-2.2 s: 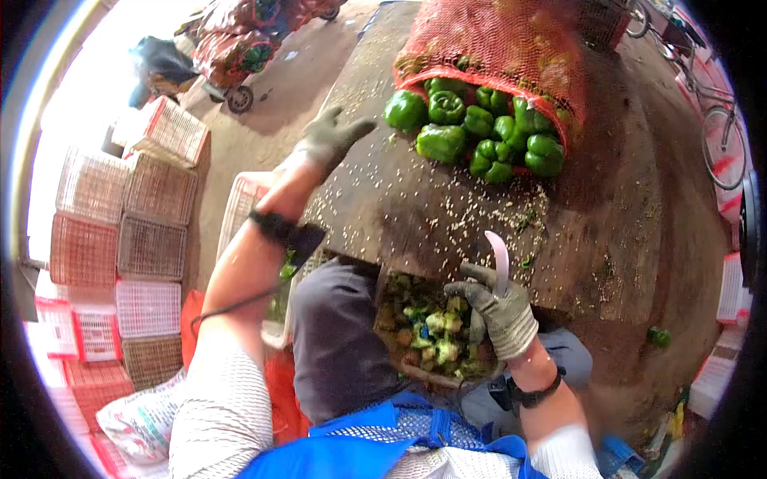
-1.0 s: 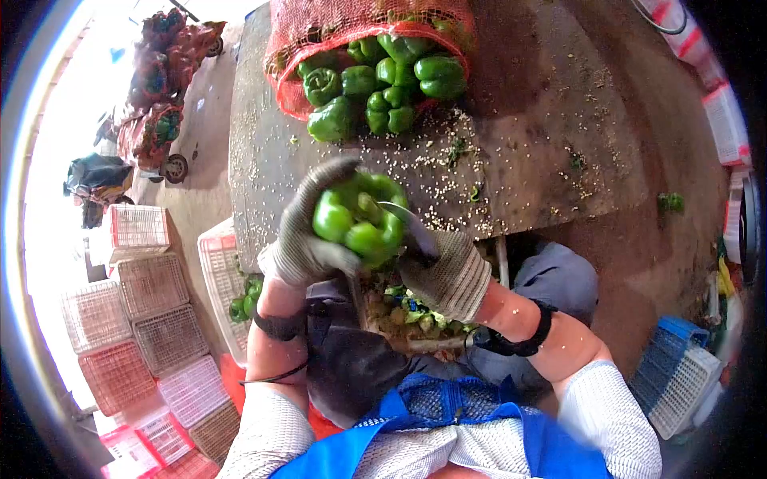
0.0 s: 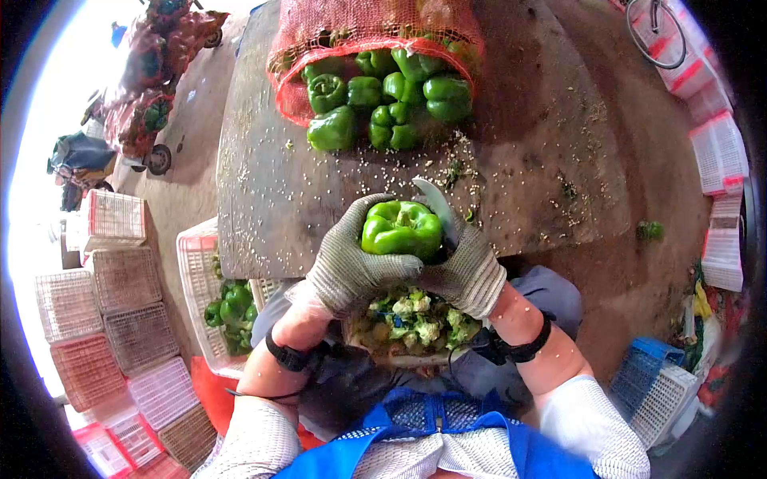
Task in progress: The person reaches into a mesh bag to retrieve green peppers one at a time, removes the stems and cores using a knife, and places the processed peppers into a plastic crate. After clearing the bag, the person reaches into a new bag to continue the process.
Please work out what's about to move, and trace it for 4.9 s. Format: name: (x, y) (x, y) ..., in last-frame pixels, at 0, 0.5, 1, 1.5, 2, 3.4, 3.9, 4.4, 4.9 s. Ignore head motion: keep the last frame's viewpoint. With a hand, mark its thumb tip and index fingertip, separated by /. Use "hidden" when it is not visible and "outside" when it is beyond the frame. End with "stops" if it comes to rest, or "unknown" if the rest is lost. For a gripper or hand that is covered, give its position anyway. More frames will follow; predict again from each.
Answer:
curved knife: (439, 208) (426, 206) (403, 221) (436, 203) hidden hidden (420, 260) (447, 198) (398, 244)
green bell pepper: (401, 231) (399, 220) (384, 236) (392, 245) (431, 234) (403, 258) (398, 260) (423, 241) (363, 269)
left hand: (419, 267)/(393, 202) (397, 229)/(391, 190) (354, 193)/(377, 199) (356, 187)/(374, 199) (156, 292)/(172, 289) (389, 237)/(401, 251) (397, 278)/(411, 260) (373, 337)/(393, 307) (383, 282)/(370, 250)
right hand: (397, 271)/(419, 184) (391, 259)/(410, 189) (383, 258)/(398, 209) (396, 277)/(403, 227) (434, 256)/(431, 220) (398, 280)/(405, 229) (400, 269)/(398, 236) (404, 258)/(415, 191) (372, 293)/(374, 257)

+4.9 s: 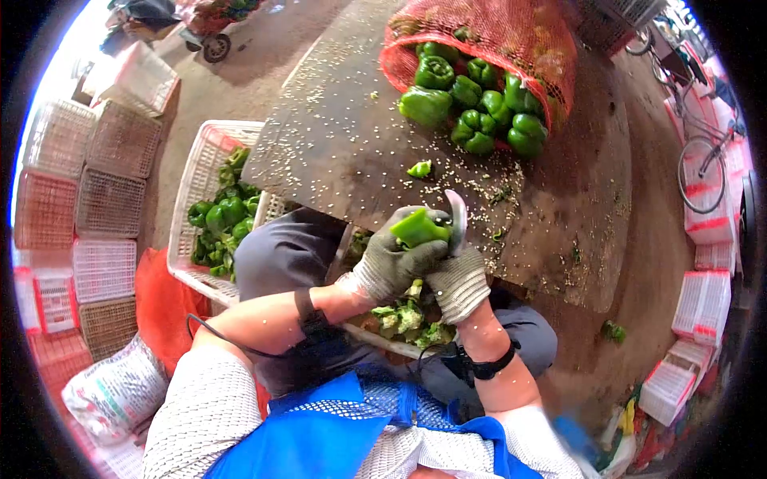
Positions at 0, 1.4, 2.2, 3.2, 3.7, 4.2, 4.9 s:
curved knife: (458, 223) (486, 226) (492, 237) (506, 223) (515, 215) hidden hidden
green bell pepper: (424, 105) (434, 112) (465, 221) (468, 218) (460, 223) (504, 245) (487, 241)
left hand: (443, 246)/(439, 215) (444, 113)/(442, 101) (480, 273)/(496, 189) (482, 229)/(470, 186) (445, 157)/(476, 185) (319, 85)/(373, 91) (201, 282)/(185, 248)
right hand: (414, 254)/(429, 224) (460, 242)/(462, 220) (460, 257)/(478, 218) (459, 239)/(497, 194) (478, 238)/(488, 199) (532, 250)/(502, 237) (504, 255)/(482, 246)

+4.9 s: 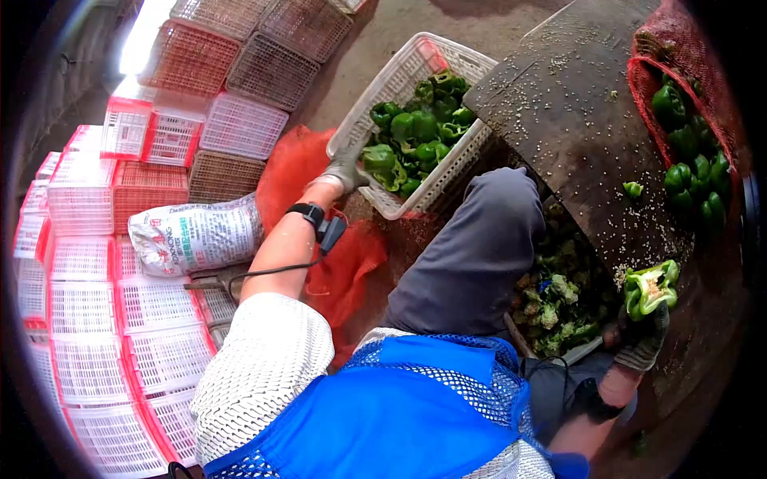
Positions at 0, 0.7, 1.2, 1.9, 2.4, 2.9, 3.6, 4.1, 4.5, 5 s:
curved knife: hidden (681, 283) (662, 294) hidden hidden (678, 296) (683, 290) (684, 278) (696, 297) (699, 301)
green bell pepper: (650, 289) (656, 285) (633, 307) (657, 292) (464, 76) hidden hidden hidden hidden hidden
green bell pepper: (669, 105) (669, 105) (669, 105) (669, 105) (669, 105) (669, 105) (674, 103) (654, 159) (654, 198) (676, 255)
left hand: (370, 177)/(368, 137) (627, 296)/(647, 282) (618, 332)/(622, 322) (628, 287)/(672, 267) (461, 103)/(464, 88) (563, 221)/(580, 225) (691, 135)/(687, 103) (673, 140)/(671, 128) (656, 226)/(673, 187) (689, 304)/(702, 230)
right hand: (657, 310)/(644, 291) (663, 290)/(654, 263) (647, 302)/(654, 269) (679, 292)/(666, 268) (672, 295)/(655, 260) (673, 287)/(651, 263) (669, 303)/(664, 292) (668, 293)/(663, 280) (681, 301)/(676, 289) (683, 312)/(684, 299)

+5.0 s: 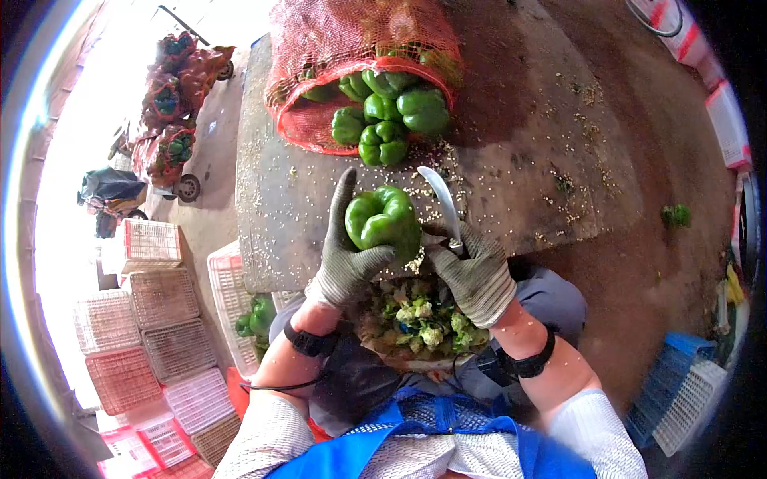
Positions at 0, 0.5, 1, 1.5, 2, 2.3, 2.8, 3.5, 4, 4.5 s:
curved knife: (445, 206) (398, 228) (374, 255) (415, 230) (413, 208) (414, 196) (410, 203) (429, 214) (409, 232) (405, 263)
green bell pepper: (383, 224) (370, 226) (336, 204) (339, 221) (387, 241) (387, 228) (386, 230) (419, 252) (390, 265) (406, 291)
left hand: (398, 256)/(365, 183) (390, 259)/(349, 189) (317, 199)/(319, 176) (295, 200)/(334, 196) (372, 269)/(372, 210) (362, 227)/(374, 207) (333, 202)/(378, 200) (180, 283)/(200, 271) (371, 308)/(361, 263) (403, 331)/(418, 291)
right hand: (429, 247)/(429, 230) (399, 264)/(397, 234) (361, 276)/(362, 256) (386, 274)/(396, 242) (372, 276)/(400, 187) (375, 253)/(395, 192) (370, 256)/(385, 200) (409, 260)/(409, 238) (385, 280)/(381, 242) (388, 309)/(391, 284)

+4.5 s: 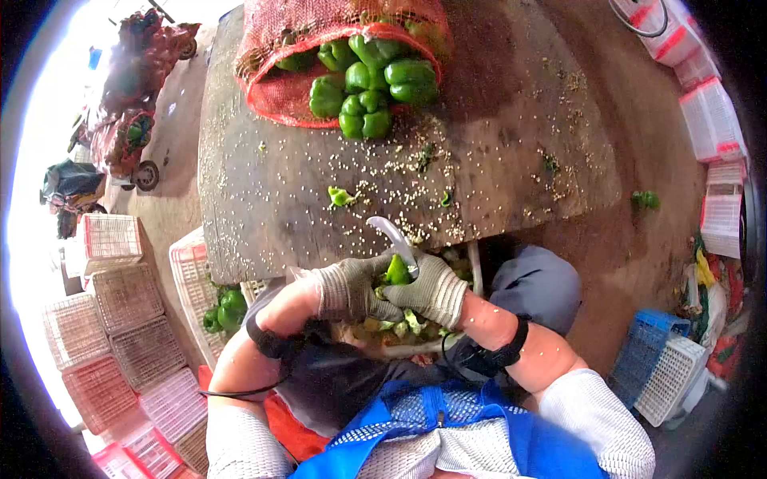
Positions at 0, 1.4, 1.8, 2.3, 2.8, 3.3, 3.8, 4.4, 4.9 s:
curved knife: (397, 242) (413, 196) (417, 206) (412, 235) (426, 195) (418, 189) (135, 264) (216, 264) (229, 375)
green bell pepper: (397, 273) (394, 222) (405, 246) (401, 284) (406, 251) (413, 233) (160, 296) hidden hidden
left hand: (403, 317)/(413, 272) (421, 242)/(420, 227) (425, 305)/(428, 260) (392, 339)/(410, 314) (347, 292)/(377, 254) (364, 297)/(371, 287) (420, 344)/(428, 326) (242, 267)/(263, 249) (254, 400)/(213, 364)
right hand: (382, 294)/(381, 266) (392, 264)/(396, 209) (397, 276)/(393, 221) (391, 315)/(379, 256) (409, 284)/(399, 227) (402, 251)/(397, 224) (165, 319)/(167, 283) (227, 313)/(259, 266) (250, 413)/(243, 383)

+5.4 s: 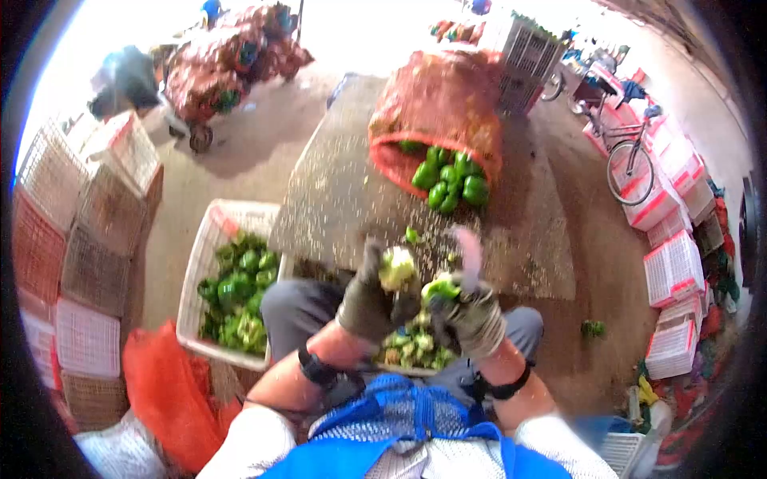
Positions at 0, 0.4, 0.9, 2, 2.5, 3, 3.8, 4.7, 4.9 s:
curved knife: (470, 259) (441, 248) (337, 242) (537, 228) (539, 240) (529, 239) (466, 231) (476, 222) (471, 236)
green bell pepper: (467, 165) (467, 165) (467, 165) (467, 165) (470, 164) (467, 181) (458, 218) (456, 228) (457, 241)
left hand: (367, 250)/(409, 268) (411, 308)/(416, 315) (422, 308)/(423, 308) (488, 251)/(489, 246) (487, 168)/(478, 157) (487, 169)/(480, 154) (475, 232)/(467, 199) (453, 212)/(451, 211) (456, 221)/(454, 224)
right hand: (428, 302)/(431, 290) (405, 288)/(405, 283) (334, 270)/(341, 271) (518, 241)/(510, 245) (524, 246)/(522, 249) (518, 244)/(513, 248) (463, 247)/(457, 237) (453, 241)/(476, 212) (455, 252)/(478, 220)

